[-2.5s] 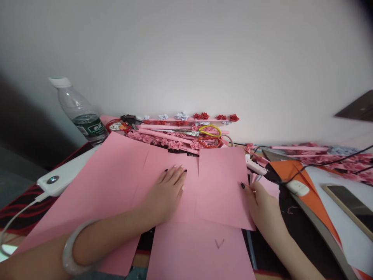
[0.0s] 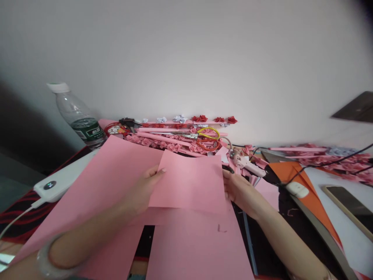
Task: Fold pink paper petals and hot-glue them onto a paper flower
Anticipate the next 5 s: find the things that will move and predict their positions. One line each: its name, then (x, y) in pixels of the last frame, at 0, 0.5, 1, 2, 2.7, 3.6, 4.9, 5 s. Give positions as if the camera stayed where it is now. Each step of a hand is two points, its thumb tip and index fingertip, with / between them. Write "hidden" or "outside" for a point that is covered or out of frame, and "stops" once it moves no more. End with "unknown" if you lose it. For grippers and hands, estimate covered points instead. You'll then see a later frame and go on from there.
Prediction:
small pink paper sheet: (189, 183) (196, 189) (195, 192) (205, 189) stops
left hand: (168, 168)/(174, 168) (186, 168)/(195, 166) (190, 175)/(198, 172) (196, 186)/(187, 196) (198, 188)/(193, 198) stops
right hand: (226, 170)/(209, 174) (199, 182)/(200, 161) (200, 184)/(201, 162) (215, 177)/(225, 155) (216, 179)/(223, 156) stops

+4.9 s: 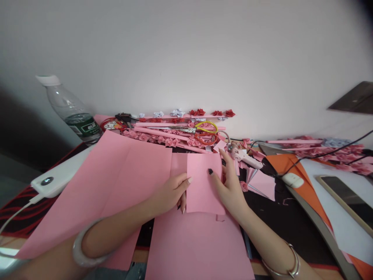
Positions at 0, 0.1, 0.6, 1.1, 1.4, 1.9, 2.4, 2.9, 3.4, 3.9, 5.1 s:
small pink paper sheet: (205, 184) (205, 184) (204, 184) (204, 184) (204, 184) (204, 184) (204, 184) (204, 184) (204, 184) (204, 184) (195, 180)
left hand: (193, 180)/(191, 190) (194, 180)/(191, 190) (193, 178)/(190, 189) (193, 179)/(190, 190) (193, 179)/(189, 189) (192, 178)/(190, 190) (192, 178)/(189, 190) (193, 179)/(189, 191) (192, 179)/(190, 190) (193, 179)/(189, 190) (183, 171)/(176, 184)

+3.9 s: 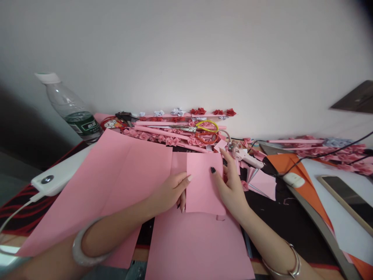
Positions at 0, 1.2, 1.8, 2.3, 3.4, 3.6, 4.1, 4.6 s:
small pink paper sheet: (205, 184) (196, 179) (191, 182) (191, 182) (198, 175) (196, 172) (192, 166) (188, 183)
left hand: (193, 178)/(190, 189) (184, 170)/(177, 183) (171, 180)/(175, 181) (175, 178)/(177, 181) (181, 170)/(177, 182) (181, 166)/(177, 182) (173, 164)/(173, 149) (160, 166)/(164, 147)
right hand: (214, 171)/(221, 149) (208, 172)/(218, 185) (204, 187)/(198, 170) (202, 204)/(200, 169) (196, 197)/(189, 174) (204, 185)/(202, 194) (214, 175)/(219, 178) (217, 179)/(222, 181)

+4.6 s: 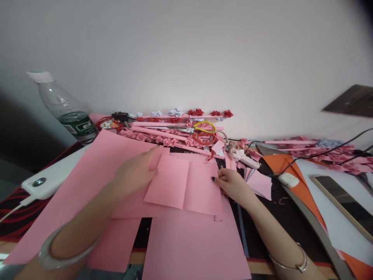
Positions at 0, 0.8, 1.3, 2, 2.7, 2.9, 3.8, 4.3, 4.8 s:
small pink paper sheet: (186, 184) (187, 200) stops
left hand: (158, 167)/(161, 148) (182, 188)/(190, 180) (177, 182)/(184, 175) (174, 183)/(189, 175) (174, 183)/(189, 176) (179, 187)/(190, 179) (180, 195)/(192, 191) stops
right hand: (215, 179)/(220, 182) (210, 189)/(194, 176) (211, 196)/(192, 187) (211, 197)/(191, 189) (211, 199)/(191, 191) (211, 200)/(190, 193) (206, 200)/(190, 195) (207, 201)/(190, 196) (202, 208)/(190, 190)

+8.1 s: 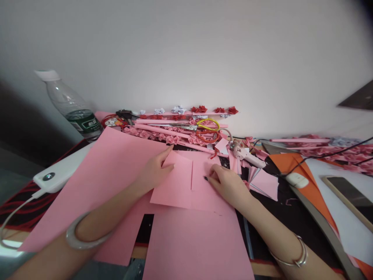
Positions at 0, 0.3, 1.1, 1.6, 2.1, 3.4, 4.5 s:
left hand: (174, 164)/(172, 144) (180, 171)/(188, 161) (186, 189)/(196, 174) (185, 189)/(197, 176) (181, 183)/(196, 175) (183, 186)/(194, 182) (184, 187)/(195, 180)
right hand: (211, 176)/(211, 175) (202, 180)/(195, 170) (202, 182)/(194, 169) (201, 182)/(194, 170) (202, 182)/(193, 170) (202, 183)/(193, 172) (197, 185)/(191, 168)

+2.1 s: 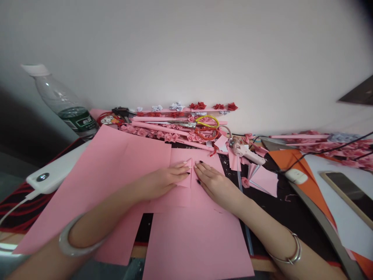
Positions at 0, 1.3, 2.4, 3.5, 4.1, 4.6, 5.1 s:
left hand: (181, 181)/(195, 173) (182, 184)/(193, 179) (183, 185)/(195, 178) (183, 185)/(195, 179) (184, 179)/(192, 170) (188, 180)/(192, 167) (174, 191)/(178, 178)
right hand: (201, 179)/(193, 168) (202, 180)/(192, 170) (197, 183)/(191, 166) (195, 178)/(187, 161) (193, 179)/(190, 156) stops

